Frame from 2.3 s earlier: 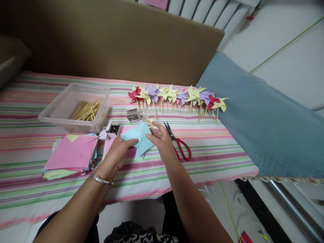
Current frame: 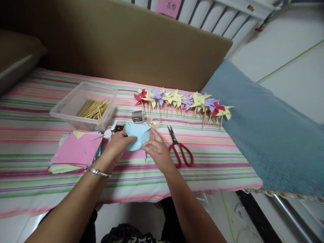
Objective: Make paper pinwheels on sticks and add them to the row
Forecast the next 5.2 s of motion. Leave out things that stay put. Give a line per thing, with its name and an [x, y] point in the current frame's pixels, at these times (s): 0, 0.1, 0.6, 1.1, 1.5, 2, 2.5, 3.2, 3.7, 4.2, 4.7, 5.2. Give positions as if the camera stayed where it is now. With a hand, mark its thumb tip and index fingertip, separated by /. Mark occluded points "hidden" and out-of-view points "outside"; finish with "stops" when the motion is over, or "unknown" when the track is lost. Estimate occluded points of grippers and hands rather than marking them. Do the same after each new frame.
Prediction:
light blue paper pinwheel: [137, 136] [138, 136] [142, 139] [142, 140] [142, 140] [148, 149] [149, 146] [147, 140] [138, 137] [133, 135] [136, 137] [139, 140]
left hand: [138, 138]/[138, 137] [139, 138]/[138, 137] [142, 142]/[141, 142] [144, 142]/[142, 143] [143, 144]/[142, 142] [144, 153]/[147, 153] [144, 146]/[144, 139] [145, 140]/[142, 142] [140, 136]/[137, 136] [135, 133]/[129, 135] [137, 136]/[135, 135] [141, 140]/[139, 140]
right hand: [143, 147]/[142, 147] [143, 146]/[143, 146] [144, 143]/[143, 145] [144, 143]/[144, 145] [145, 144]/[145, 145] [148, 151]/[144, 143] [148, 147]/[147, 139] [149, 139]/[152, 134] [147, 140]/[150, 131] [147, 146]/[140, 141] [142, 147]/[138, 147] [143, 144]/[142, 145]

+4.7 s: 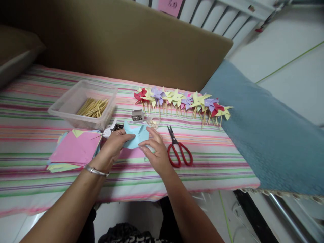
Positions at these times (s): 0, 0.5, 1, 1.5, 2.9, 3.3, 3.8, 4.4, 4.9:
light blue paper pinwheel: [136, 136] [139, 139] [139, 140] [139, 141] [145, 149] [145, 151] [146, 141] [139, 137] [133, 135]
left hand: [137, 135]/[135, 135] [141, 139]/[139, 139] [143, 140]/[134, 144] [144, 142]/[141, 143] [145, 148]/[144, 149] [144, 151]/[142, 149] [147, 140]/[145, 139] [141, 137]/[138, 137] [134, 133]/[132, 133]
right hand: [142, 147]/[138, 146] [143, 143]/[142, 144] [144, 143]/[144, 144] [145, 144]/[144, 145] [145, 146]/[144, 135] [146, 149]/[142, 139] [148, 139]/[151, 131] [145, 140]/[148, 130] [148, 149]/[138, 138]

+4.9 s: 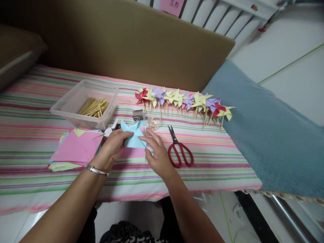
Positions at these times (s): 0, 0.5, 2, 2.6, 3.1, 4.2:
light blue paper pinwheel: [134, 134] [136, 136] [140, 141] [142, 138] [143, 141] [72, 105]
left hand: [136, 133]/[133, 132] [138, 136]/[135, 136] [144, 142]/[142, 144] [143, 138]/[141, 139] [145, 142]/[144, 140] [76, 105]/[68, 110]
right hand: [149, 148]/[139, 137] [143, 146]/[140, 145] [145, 143]/[145, 144] [153, 136]/[152, 133] [146, 142]/[147, 146] [141, 142]/[138, 141]

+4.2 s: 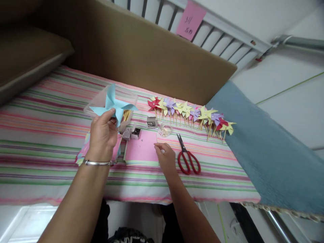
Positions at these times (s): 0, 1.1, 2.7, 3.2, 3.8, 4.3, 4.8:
light blue paper pinwheel: [113, 108] [106, 105] hidden hidden [145, 128] [145, 129] [154, 136]
left hand: [117, 109]/[109, 112] [110, 107]/[104, 110] unknown
right hand: [157, 146]/[154, 145] [142, 141]/[140, 141] [162, 139]/[160, 138] [164, 137]/[163, 139] [159, 139]/[158, 141] [163, 138]/[162, 137] [160, 141]/[159, 141]

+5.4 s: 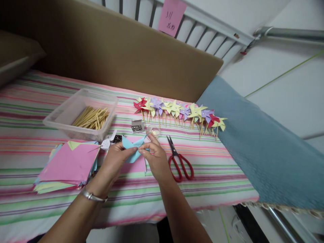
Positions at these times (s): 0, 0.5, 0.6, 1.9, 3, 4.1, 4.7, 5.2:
light blue paper pinwheel: [135, 148] [134, 148] [134, 148] [138, 150] [133, 145] [139, 152] [139, 170] [137, 168]
left hand: [139, 147]/[138, 144] [139, 148]/[139, 144] [139, 148]/[139, 144] [143, 150]/[140, 148] [138, 145]/[135, 144] [142, 153]/[142, 149] [135, 169]/[139, 172] unknown
right hand: [140, 150]/[138, 149] [140, 150]/[138, 149] [140, 150]/[138, 149] [142, 149]/[143, 150] [142, 148]/[145, 143] [139, 152]/[140, 150] [116, 113]/[117, 113] [78, 125]/[79, 125]

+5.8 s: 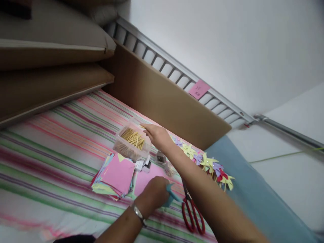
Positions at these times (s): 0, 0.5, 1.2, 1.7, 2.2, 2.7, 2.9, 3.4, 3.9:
light blue paper pinwheel: [171, 195] [182, 198] [184, 198] [182, 193] stops
wooden stick: [143, 127] [188, 178] [184, 185] [180, 183] stops
left hand: [169, 194]/[171, 199] [180, 195]/[181, 196] [180, 191]/[184, 191] [178, 186]/[181, 187] stops
right hand: [146, 132]/[141, 127] [190, 181]/[182, 177] [186, 187]/[182, 187] [182, 185]/[180, 186] stops

